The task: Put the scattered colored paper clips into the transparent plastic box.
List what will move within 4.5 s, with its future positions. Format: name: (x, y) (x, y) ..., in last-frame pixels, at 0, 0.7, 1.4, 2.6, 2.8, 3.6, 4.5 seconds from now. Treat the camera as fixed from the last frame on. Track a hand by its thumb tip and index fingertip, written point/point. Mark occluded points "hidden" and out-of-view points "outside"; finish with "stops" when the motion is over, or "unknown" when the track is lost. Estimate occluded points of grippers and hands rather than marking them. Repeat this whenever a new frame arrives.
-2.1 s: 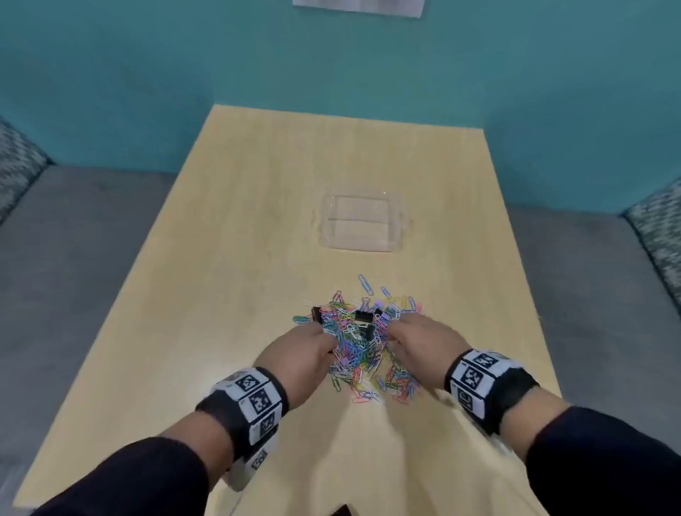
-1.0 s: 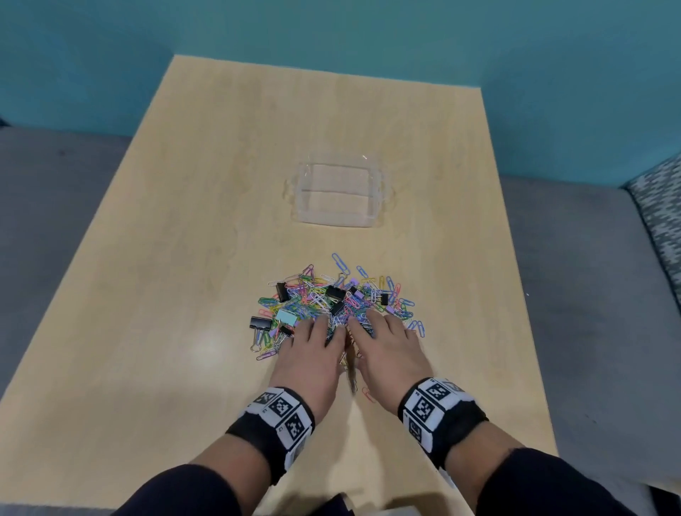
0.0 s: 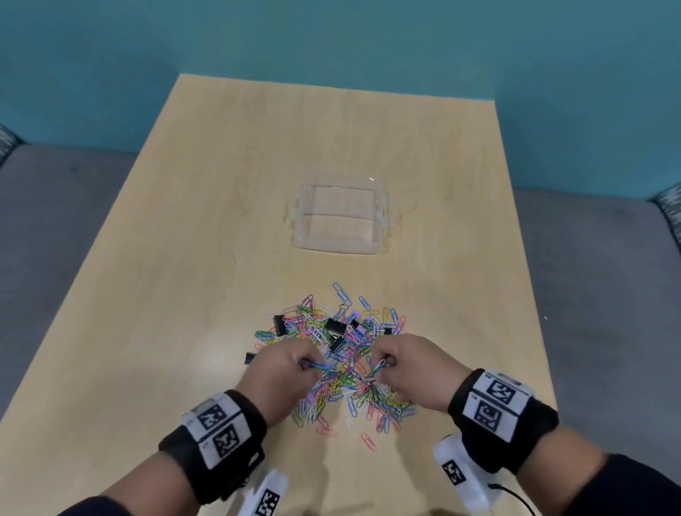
left hand: (313, 373)/(320, 375) (307, 225)/(310, 210) (338, 461)/(337, 444) (326, 390)/(332, 391) (335, 378)/(340, 380) (330, 206)/(328, 196) (354, 445)/(354, 385)
right hand: (381, 373)/(377, 374) (365, 215)/(367, 204) (386, 461)/(377, 442) (397, 395)/(377, 391) (383, 380)/(379, 387) (361, 211)/(361, 204) (390, 443)/(384, 396)

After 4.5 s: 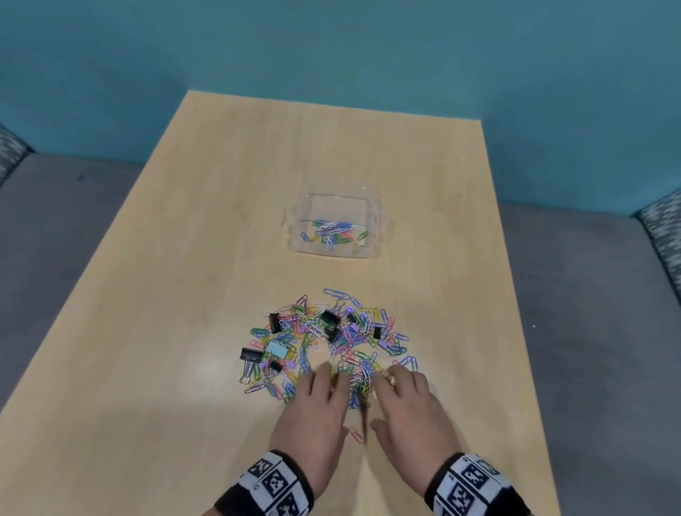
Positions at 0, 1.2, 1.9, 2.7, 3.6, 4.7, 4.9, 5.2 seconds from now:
pile of colored paper clips: (325, 346) (329, 342) (331, 358) (321, 343) (320, 333) (330, 354) stops
left hand: (343, 436)/(343, 379) (317, 370)/(326, 376) (323, 213)/(329, 209) (362, 472)/(349, 388) (327, 406)/(332, 379) (322, 208)/(321, 204) (326, 202)/(326, 197) (302, 276)/(308, 268)
right hand: (377, 434)/(372, 390) (383, 376)/(374, 378) (357, 217)/(352, 215) (370, 439)/(376, 368) (387, 416)/(363, 396) (360, 226)/(359, 227) (349, 219)/(350, 213) (387, 295)/(377, 290)

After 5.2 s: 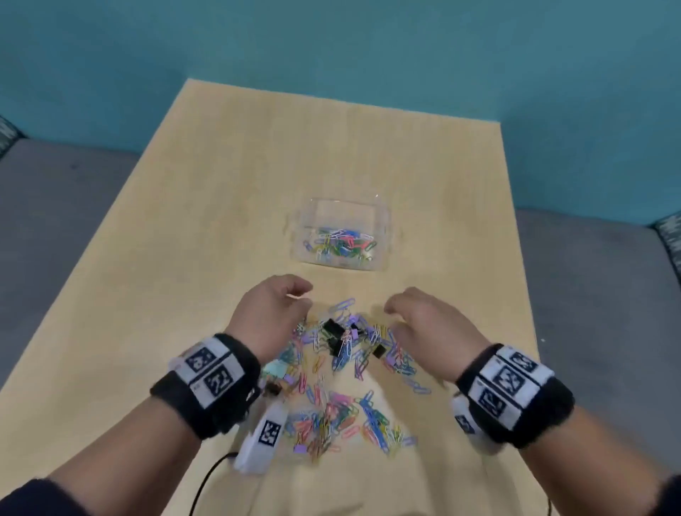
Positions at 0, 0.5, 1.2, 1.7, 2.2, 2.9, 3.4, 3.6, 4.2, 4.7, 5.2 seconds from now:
pile of colored paper clips: (340, 383) (340, 383) (319, 367) (324, 358) (327, 365) (327, 378) (327, 378) (323, 378) (326, 354) (325, 358) (327, 365)
left hand: (305, 297)/(312, 289) outside/(302, 508) (326, 439)/(328, 380) (302, 421)/(325, 410) (308, 406)/(324, 407) (317, 230)/(331, 215) (312, 494)/(321, 496) (321, 495)/(332, 485) (319, 404)/(328, 362) (309, 403)/(328, 394) (311, 387)/(323, 390)
right hand: (397, 322)/(386, 314) (420, 497)/(398, 478) (357, 440)/(339, 392) (379, 435)/(353, 417) (383, 406)/(372, 406) (360, 236)/(357, 217) (431, 496)/(415, 481) (384, 465)/(370, 453) (359, 403)/(336, 366) (373, 409)/(351, 398) (368, 393)/(365, 401)

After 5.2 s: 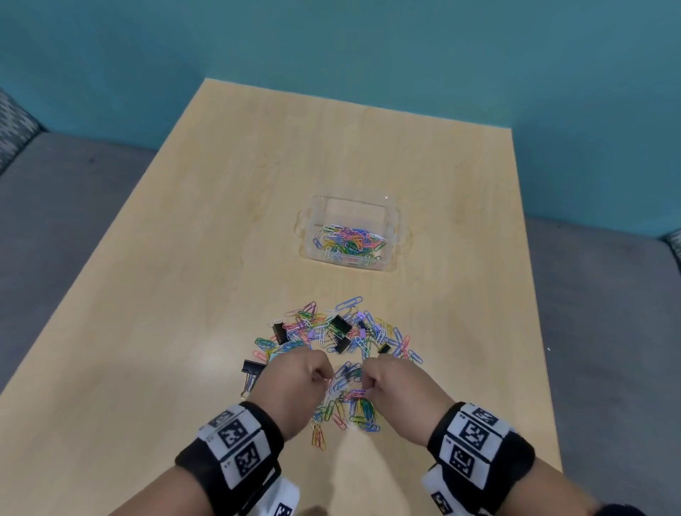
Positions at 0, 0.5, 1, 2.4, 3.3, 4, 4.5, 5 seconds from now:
pile of colored paper clips: (335, 356) (341, 358) (341, 358) (333, 349) (335, 362) (335, 362) (323, 377) (317, 370)
left hand: (318, 378)/(330, 382) (324, 245)/(326, 237) (307, 271)/(320, 271) (312, 403)/(335, 392) (327, 237)/(332, 237) (309, 478)/(314, 448) (271, 511)/(269, 451) (337, 467)/(332, 406)
right hand: (374, 387)/(371, 394) (392, 259)/(387, 258) (404, 281)/(394, 282) (381, 411)/(359, 396) (376, 245)/(379, 248) (412, 433)/(423, 389) (395, 407)/(409, 362) (366, 436)/(375, 389)

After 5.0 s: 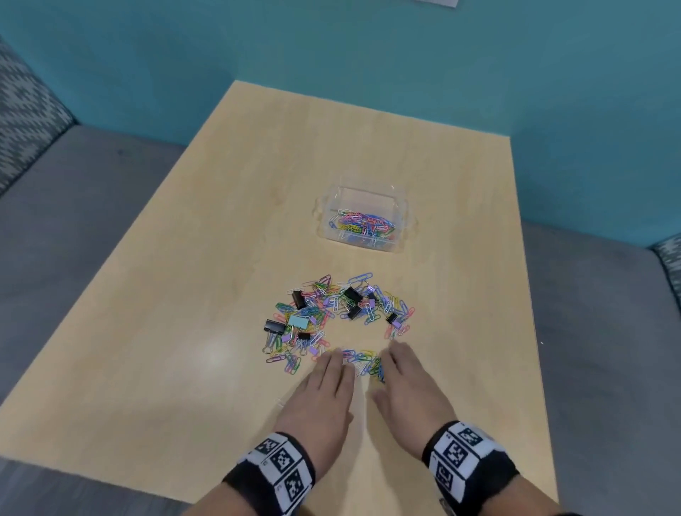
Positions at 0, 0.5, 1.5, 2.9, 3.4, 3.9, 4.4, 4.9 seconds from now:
pile of colored paper clips: (335, 322) (337, 319) (334, 322) (347, 320) (336, 331) (336, 331) (331, 334) (332, 336)
left hand: (348, 413)/(344, 361) (353, 397)/(352, 352) (339, 419)/(345, 372) (340, 334)/(348, 329) (345, 206)/(353, 195) (266, 402)/(279, 384) (295, 418)/(298, 384) (296, 405)/(294, 371)
right hand: (375, 388)/(383, 350) (377, 386)/(379, 351) (376, 397)/(370, 366) (389, 331)/(385, 326) (384, 199)/(385, 200) (402, 415)/(388, 379) (362, 408)/(359, 371) (372, 386)/(372, 363)

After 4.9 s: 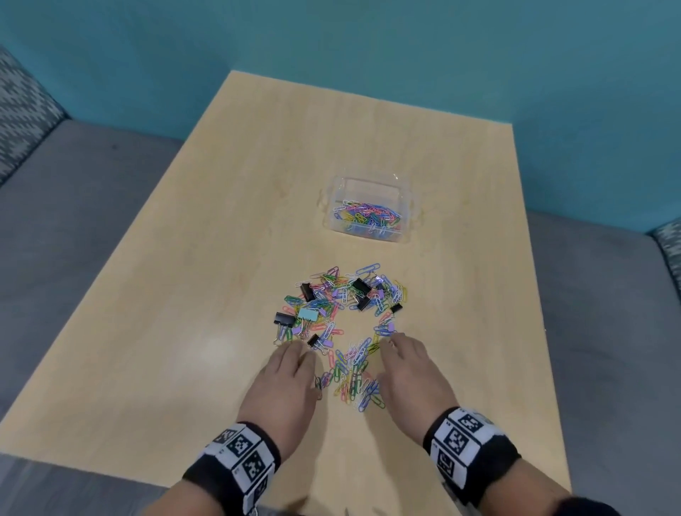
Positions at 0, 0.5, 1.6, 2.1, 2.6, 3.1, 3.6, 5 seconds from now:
pile of colored paper clips: (343, 328) (341, 324) (339, 309) (340, 312) (353, 318) (353, 318) (340, 312) (343, 305)
left hand: (309, 397)/(306, 363) (331, 413)/(330, 380) (340, 375)/(348, 359) (323, 402)/(333, 388) (338, 277)/(344, 274) (329, 219)/(336, 216) (338, 420)/(343, 412) (335, 369)/(337, 375)
right hand: (385, 376)/(383, 354) (370, 383)/(364, 354) (368, 378)/(356, 366) (377, 368)/(377, 371) (393, 279)/(393, 277) (407, 229)/(404, 229) (386, 414)/(377, 407) (378, 367)/(382, 368)

